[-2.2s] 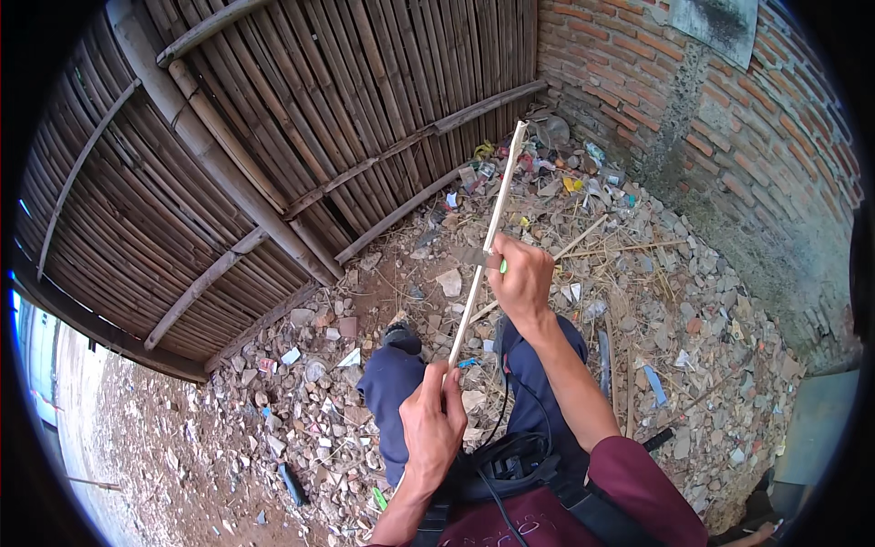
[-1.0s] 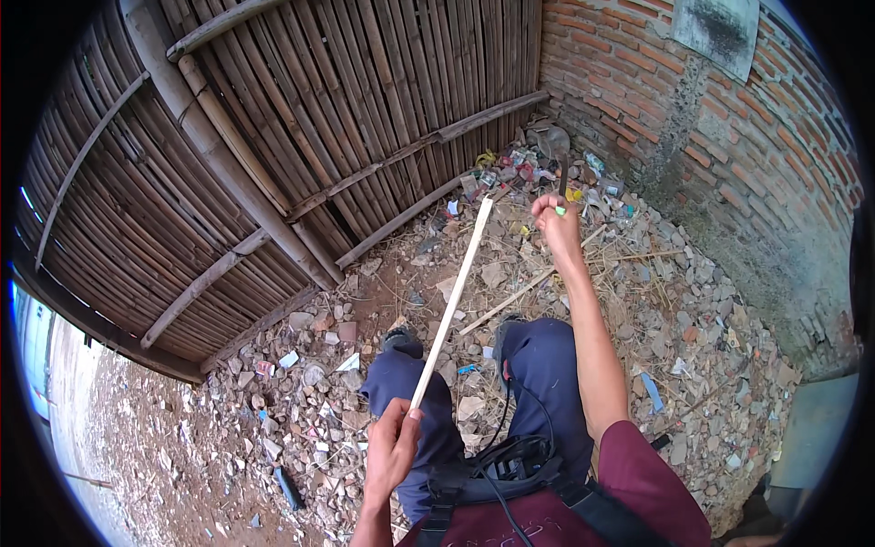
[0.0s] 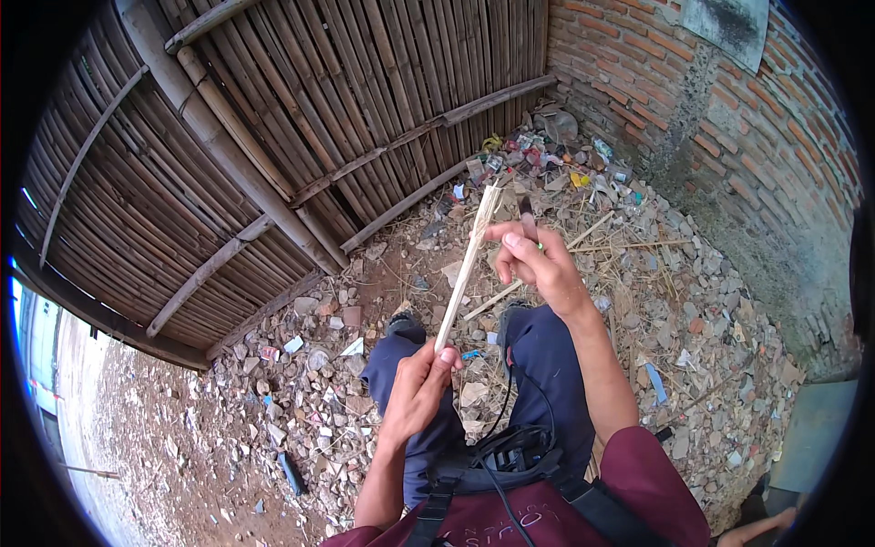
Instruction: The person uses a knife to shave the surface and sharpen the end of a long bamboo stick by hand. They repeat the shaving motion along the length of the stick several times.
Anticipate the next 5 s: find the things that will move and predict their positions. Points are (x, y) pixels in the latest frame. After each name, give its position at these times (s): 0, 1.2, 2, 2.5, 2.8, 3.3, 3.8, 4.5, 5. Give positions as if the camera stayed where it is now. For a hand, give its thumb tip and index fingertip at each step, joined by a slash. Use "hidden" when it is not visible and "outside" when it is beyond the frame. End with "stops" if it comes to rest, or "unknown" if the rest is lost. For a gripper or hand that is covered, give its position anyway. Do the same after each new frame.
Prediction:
knife with green handle: (530, 228) (481, 242) (504, 261) (483, 271) (486, 256) (557, 222) (507, 255) (494, 270) (491, 252)
pale shaved bamboo stick: (458, 290) (459, 298) (453, 303) (465, 294) (468, 301) (460, 317) (468, 310) (467, 304) (461, 300)
left hand: (449, 348)/(456, 366) (450, 346)/(452, 362) (438, 361)/(438, 386) (458, 348)/(452, 359) (466, 358)/(460, 365) (443, 370)/(446, 381) (444, 361)/(451, 352) (456, 368)/(454, 352) (448, 363)/(441, 344)
right hand: (502, 242)/(484, 244) (483, 234)/(488, 237) (509, 251)/(504, 247) (486, 263)/(489, 264) (488, 244)/(489, 244) (549, 221)/(545, 229) (512, 251)/(511, 250) (497, 258)/(502, 260) (494, 239)/(499, 245)

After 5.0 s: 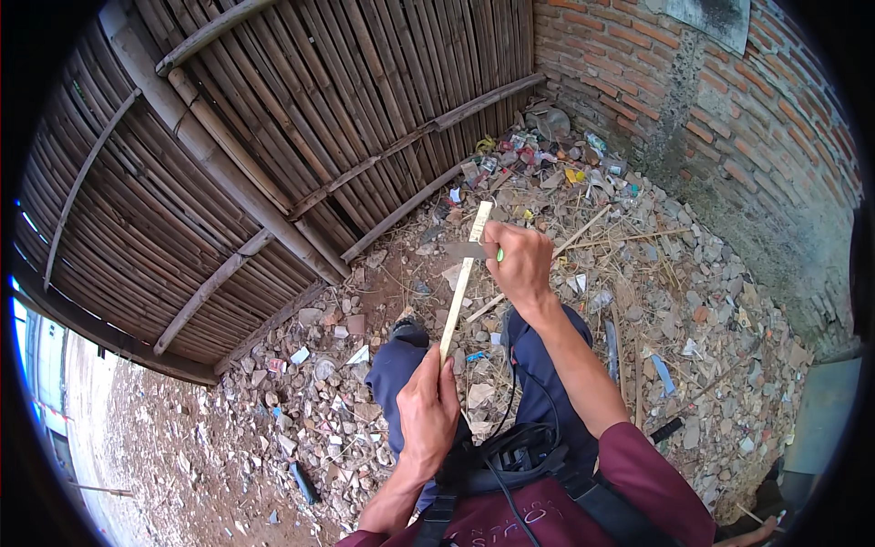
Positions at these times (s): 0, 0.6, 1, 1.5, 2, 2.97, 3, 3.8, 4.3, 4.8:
knife with green handle: (485, 252) (463, 243) (456, 248) (470, 242) (467, 243) (470, 270) (468, 271) (569, 185) (604, 288) hidden
pale shaved bamboo stick: (457, 301) (434, 300) (429, 304) (440, 301) (445, 299) (440, 312) (441, 311) (429, 332) (355, 335) (350, 398)
left hand: (447, 363)/(440, 344) (427, 355)/(423, 337) (422, 358)/(421, 340) (432, 354)/(426, 333) (438, 356)/(428, 330) (434, 367)/(447, 362) (434, 366)/(446, 360) (425, 388)/(437, 387) (354, 374)/(368, 370) (354, 417)/(361, 420)
right hand: (487, 238)/(493, 244) (472, 226)/(477, 235) (468, 232)/(466, 240) (462, 242)/(459, 249) (474, 226)/(471, 231) (484, 256)/(479, 253) (480, 260)/(476, 256) (554, 185)/(553, 193) (599, 296)/(591, 300) (610, 412)/(611, 415)

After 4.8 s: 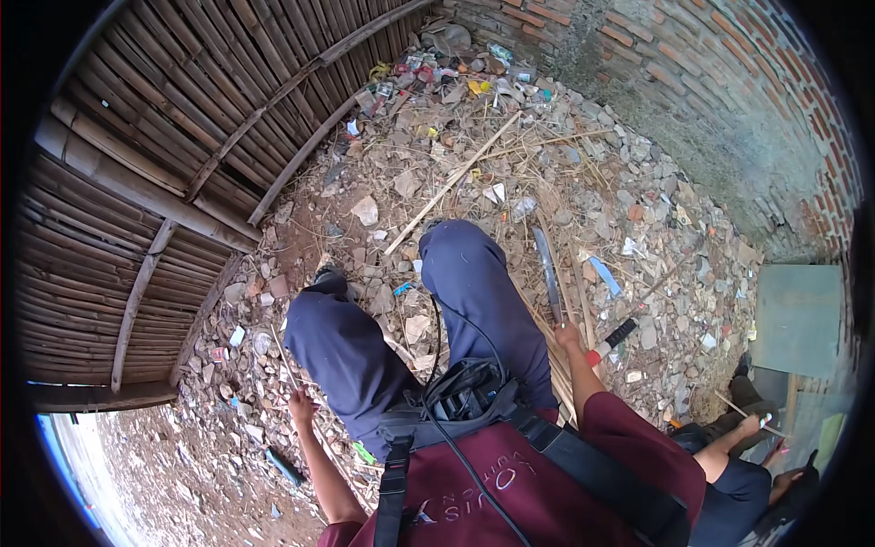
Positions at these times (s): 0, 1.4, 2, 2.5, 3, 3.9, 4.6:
pale shaved bamboo stick: (288, 366) (257, 267) (451, 147) (448, 179) stops
wide split bamboo strip: (585, 298) (585, 298) (585, 298) (585, 298) (585, 298) (560, 270) (566, 279)
left hand: (299, 386)/(307, 386) (256, 295)/(255, 289) (401, 91)/(368, 58) (351, 233)/(345, 226) (358, 235)/(355, 237) (341, 241)/(338, 243) (343, 235)/(341, 238)
right hand: (556, 320)/(558, 324) (547, 342)/(559, 336) (554, 340)/(561, 332) (555, 342)/(558, 336) (562, 337)/(565, 335) (546, 337)/(552, 332) (568, 330)/(565, 332)

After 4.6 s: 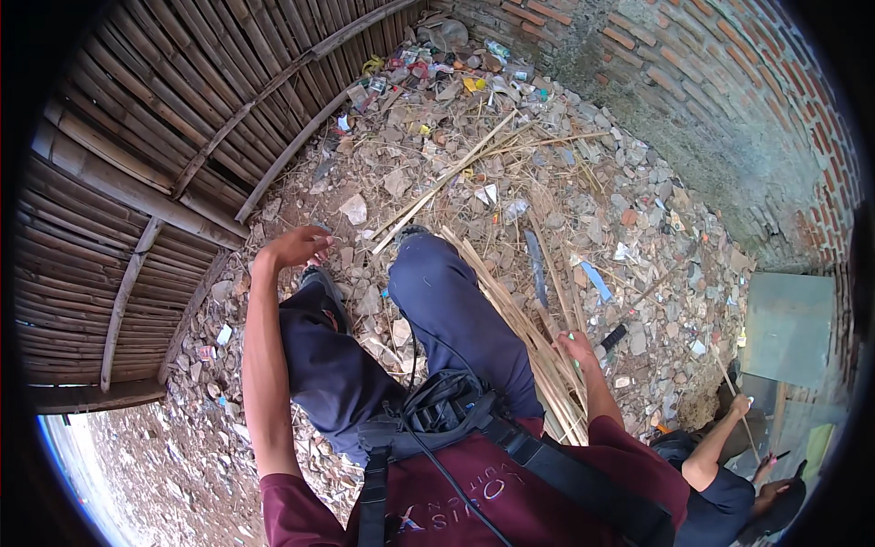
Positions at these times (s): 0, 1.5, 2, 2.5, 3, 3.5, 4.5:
knife with green handle: (576, 364) (664, 88) (673, 52) (550, 198) hidden hidden (503, 260)
wide split bamboo strip: (558, 290) (624, 173) (630, 143) (531, 231) (511, 197) stops
long bamboo stick with curly fibers: hidden (466, 268) (466, 268) (466, 268) (466, 268) (424, 217) (385, 120)
left hand: (331, 239)/(330, 242) (336, 228)/(336, 223) (335, 223)/(332, 213) (337, 226)/(330, 219) (340, 232)/(334, 232) (340, 241)/(333, 238) (378, 187)/(352, 181)
right hand: (558, 337)/(555, 339) (619, 79)/(626, 77) (633, 45)/(636, 44) (541, 199)/(540, 192) (519, 287)/(524, 286) (515, 291)/(522, 284) (485, 259)/(488, 251)

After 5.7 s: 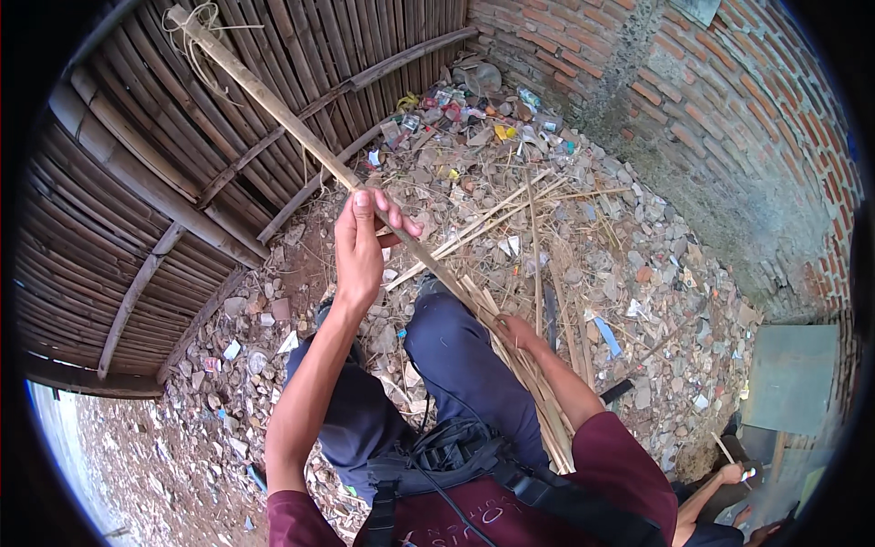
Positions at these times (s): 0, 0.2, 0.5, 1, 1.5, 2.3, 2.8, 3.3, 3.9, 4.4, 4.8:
knife with green handle: hidden hidden (573, 308) (481, 264) (466, 250) (434, 168) (500, 66) (504, 95) (505, 232) (480, 266) (447, 259)
long bamboo stick with curly fibers: (362, 191) (353, 202) (325, 203) (272, 225) (264, 215) (382, 128) (476, 63) (471, 90) (436, 245) (452, 236) (458, 232)
left hand: (351, 189)/(381, 207) (282, 164)/(314, 175) (262, 184)/(295, 186) (285, 232)/(305, 229) (298, 232)/(297, 210) (446, 292)/(433, 233) (458, 303)/(472, 273) (415, 286)/(426, 308) (404, 276)/(400, 307) (400, 262)/(396, 301) (408, 262)/(404, 297)
right hand: (497, 323)/(497, 321) (534, 329)/(532, 330) (574, 298)/(558, 296) (468, 275)/(463, 253) (437, 268)/(436, 254) (403, 180)/(390, 182) (474, 44)/(453, 43) (485, 86)/(471, 80) (499, 242)/(493, 221) (479, 264)/(478, 255) (458, 266)/(456, 260)

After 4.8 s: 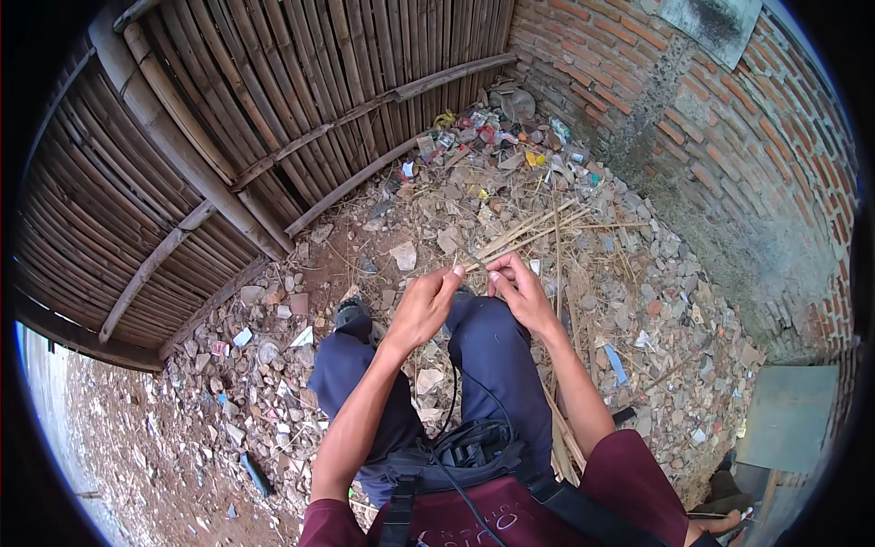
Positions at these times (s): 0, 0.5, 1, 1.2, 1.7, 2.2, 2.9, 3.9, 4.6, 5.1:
knife with green handle: (484, 268) (475, 268) (477, 271) (474, 269) (488, 264) (495, 279) (510, 231) (428, 190) (425, 198) (503, 161)
long bamboo stick with curly fibers: (503, 242) (496, 239) (499, 238) (497, 237) (492, 237) (502, 243) (521, 202) (440, 67) (429, 78) (486, 121)
left hand: (452, 265)/(442, 298) (449, 267)/(443, 279) (451, 272)/(446, 281) (447, 271)/(443, 284) (441, 272)/(437, 285) (469, 284)/(451, 314) (447, 307)/(437, 306) (416, 234)/(420, 245) (414, 233)/(417, 246) (431, 286)/(428, 297)
right hand: (494, 275)/(492, 270) (485, 275)/(484, 275) (485, 277)/(485, 277) (486, 272)/(486, 272) (493, 269)/(496, 265) (493, 283)/(489, 286) (493, 236)/(481, 241) (439, 186)/(437, 186) (434, 191)/(435, 191) (499, 154)/(491, 155)

